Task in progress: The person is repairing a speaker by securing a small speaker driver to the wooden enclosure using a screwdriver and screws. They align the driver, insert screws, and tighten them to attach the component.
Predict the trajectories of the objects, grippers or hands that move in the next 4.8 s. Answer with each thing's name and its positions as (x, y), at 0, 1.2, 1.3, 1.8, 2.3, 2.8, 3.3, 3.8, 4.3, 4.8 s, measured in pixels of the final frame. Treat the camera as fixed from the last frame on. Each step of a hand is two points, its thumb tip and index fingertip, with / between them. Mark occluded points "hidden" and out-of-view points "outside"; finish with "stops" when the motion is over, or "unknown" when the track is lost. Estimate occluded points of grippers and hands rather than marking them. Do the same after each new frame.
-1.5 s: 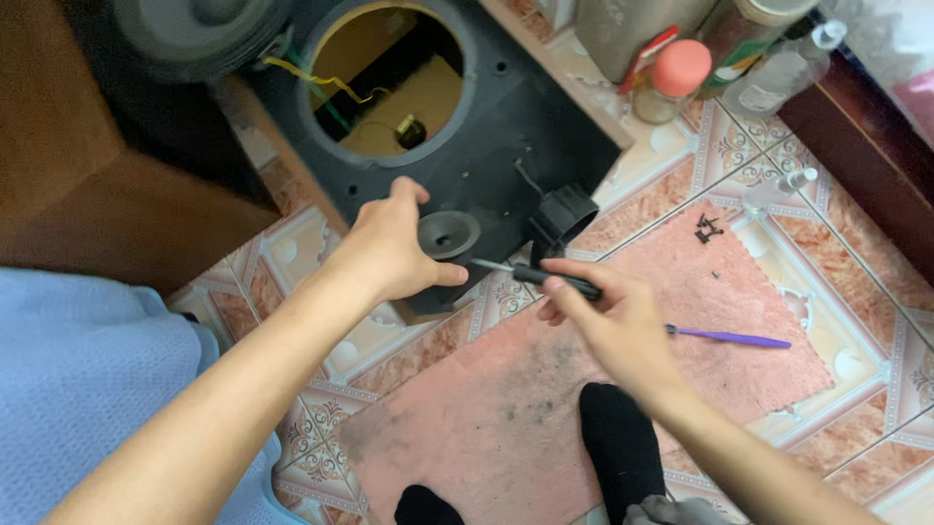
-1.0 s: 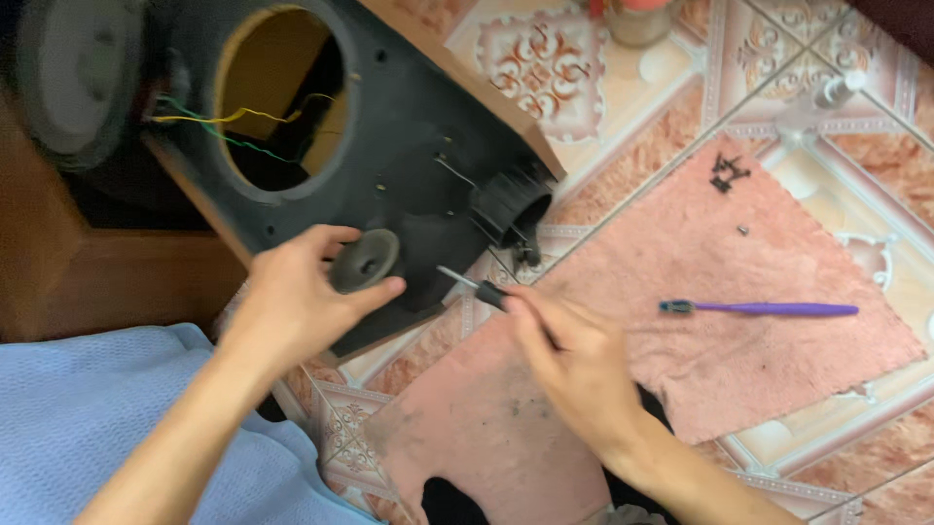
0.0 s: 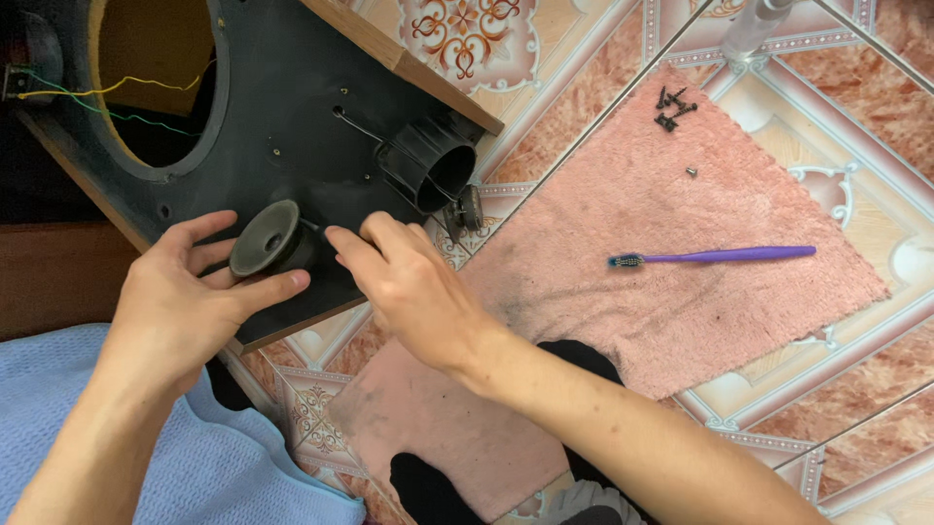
black-handled screwdriver: (327, 233) (308, 232) (306, 233) (309, 236) (333, 241) (328, 241) (307, 236) (345, 265) (380, 293) (428, 332)
left hand: (302, 285)/(242, 225) (276, 312)/(245, 219) (271, 316)/(242, 217) (292, 295)/(231, 218) (297, 276)/(238, 226) (295, 276)/(240, 228) (291, 282)/(246, 229) (297, 285)/(247, 230) (305, 273)/(233, 221) (303, 271)/(232, 249)
right hand: (349, 266)/(332, 235) (305, 258)/(342, 265) (301, 263)/(335, 260) (323, 268)/(308, 237) (324, 259)/(345, 246) (318, 254)/(341, 243) (304, 259)/(330, 264) (352, 252)/(329, 268) (401, 323)/(406, 323) (451, 339)/(419, 335)

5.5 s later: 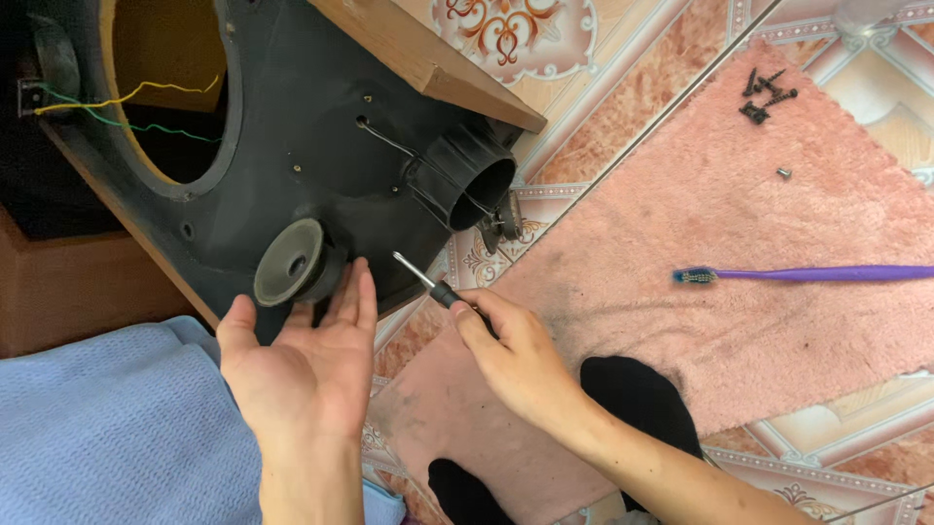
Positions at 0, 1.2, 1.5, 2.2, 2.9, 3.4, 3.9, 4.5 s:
black-handled screwdriver: (445, 295) (431, 288) (440, 288) (447, 287) (426, 292) (377, 293) (349, 280) (334, 288)
left hand: (240, 307)/(310, 267) (360, 326)/(318, 275) (354, 313)/(338, 285) (368, 303)/(344, 278) (378, 310)/(294, 273) (354, 290)/(349, 265) (354, 273)/(334, 253) (307, 280)/(326, 277)
right hand: (458, 313)/(449, 337) (442, 313)/(426, 300) (448, 312)/(431, 298) (452, 307)/(438, 299) (437, 309)/(424, 313) (385, 317)/(390, 327) (347, 310)/(386, 297) (334, 324)/(362, 309)

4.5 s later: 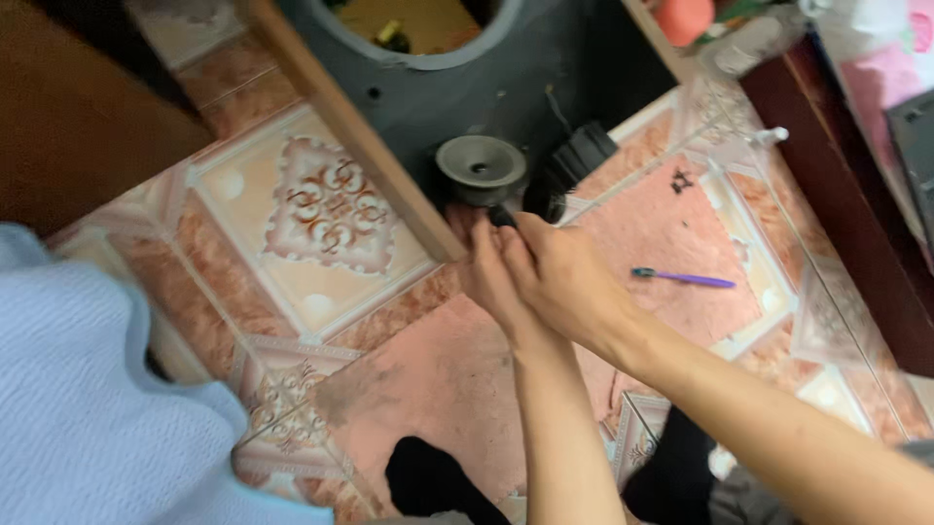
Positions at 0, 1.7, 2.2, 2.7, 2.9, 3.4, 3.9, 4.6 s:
black-handled screwdriver: (502, 217) (478, 229) (515, 248) (529, 226) (590, 237) (610, 228) (568, 202) (552, 196)
left hand: (474, 205)/(477, 210) (468, 250)/(476, 242) (471, 274)/(411, 240) (448, 302)/(416, 230) (456, 295)/(423, 225) (545, 261)/(457, 214) (540, 206)/(514, 176) (524, 196)/(529, 177)
right hand: (506, 245)/(508, 244) (494, 261)/(479, 264) (509, 267)/(506, 260) (525, 236)/(524, 243) (582, 237)/(607, 266) (597, 240)/(588, 219) (565, 208)/(554, 190) (556, 200)/(551, 202)

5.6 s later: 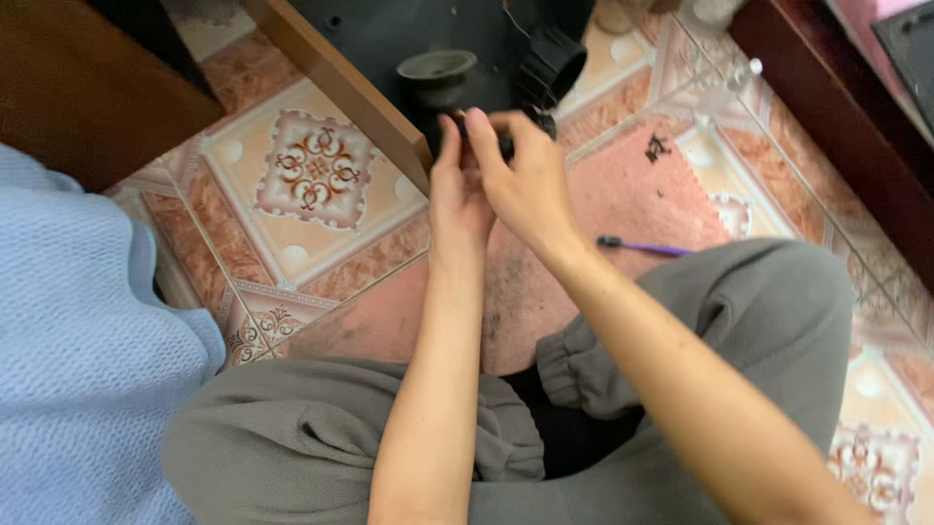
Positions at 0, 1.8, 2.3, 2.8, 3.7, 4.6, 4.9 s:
black-handled screwdriver: (496, 139) (466, 131) (482, 119) (493, 113) (496, 147) (476, 133) (480, 134)
right hand: (475, 128)/(477, 123) (480, 141)/(471, 136) (463, 122)/(473, 129) (472, 119)/(479, 106) (476, 152)/(488, 134) (490, 159)/(474, 153) (490, 142)/(484, 127)

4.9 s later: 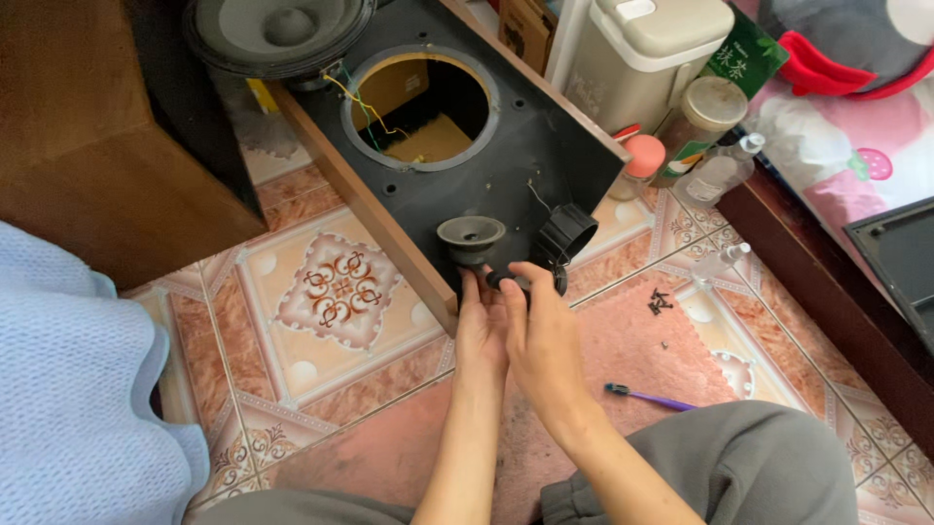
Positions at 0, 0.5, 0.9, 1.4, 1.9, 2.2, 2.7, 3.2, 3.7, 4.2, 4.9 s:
black-handled screwdriver: (505, 281) (496, 281) (490, 279) (489, 276) (509, 284) (503, 285) (534, 307) (591, 332) (704, 302) (797, 302) (781, 310)
small dark screw: hidden hidden hidden hidden hidden hidden hidden (500, 294) hidden hidden (669, 308)
left hand: (473, 273)/(478, 273) (482, 269)/(487, 264) (475, 276)/(481, 275) (477, 274)/(480, 270) (471, 272)/(474, 269) (479, 271)/(484, 268) (475, 271)/(477, 272) (461, 267)/(465, 273) (583, 320)/(576, 316) (675, 313)/(665, 315) (672, 327)/(671, 323)
right hand: (514, 291)/(508, 275) (497, 299)/(498, 283) (500, 298)/(499, 281) (496, 293)/(499, 281) (509, 298)/(503, 279) (505, 301)/(498, 294) (543, 324)/(529, 307) (593, 346)/(585, 328) (717, 313)/(721, 296) (809, 316)/(812, 309) (786, 309)/(776, 314)

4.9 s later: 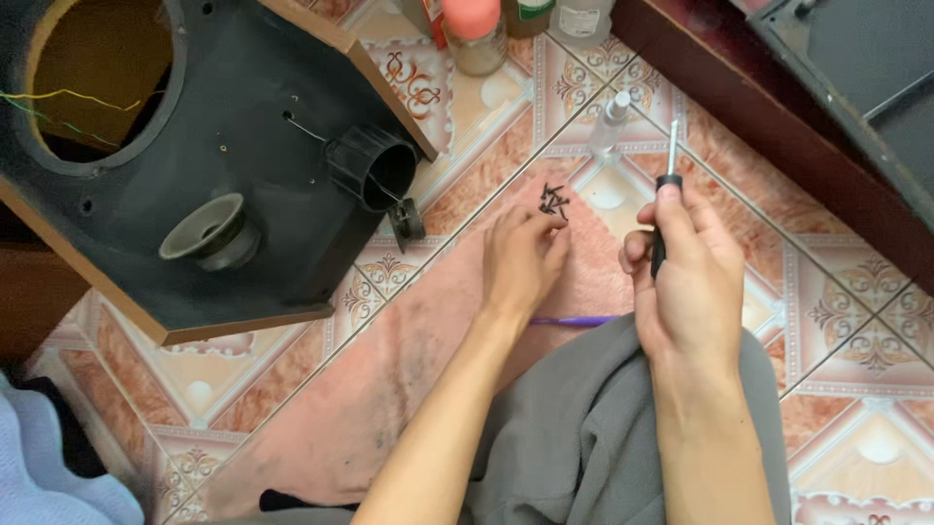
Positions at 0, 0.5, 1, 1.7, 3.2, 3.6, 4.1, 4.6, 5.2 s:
black-handled screwdriver: (667, 197) (612, 210) (247, 248) (249, 265) (253, 293) (307, 315) (242, 278) (244, 266) (233, 253)
left hand: (562, 241)/(563, 235) (395, 300)/(397, 296) (309, 321)/(323, 283) (302, 325)/(302, 283) (329, 243)/(356, 223) (310, 247)/(337, 219) (355, 272)/(358, 252) (326, 255)/(326, 255) (325, 249)/(350, 247)
right hand: (671, 195)/(662, 204) (604, 210)/(597, 202) (177, 297)/(243, 232) (230, 297)/(253, 251) (254, 322)/(256, 290) (301, 324)/(299, 311) (230, 293)/(246, 285) (226, 277)/(244, 262) (228, 271)/(244, 265)

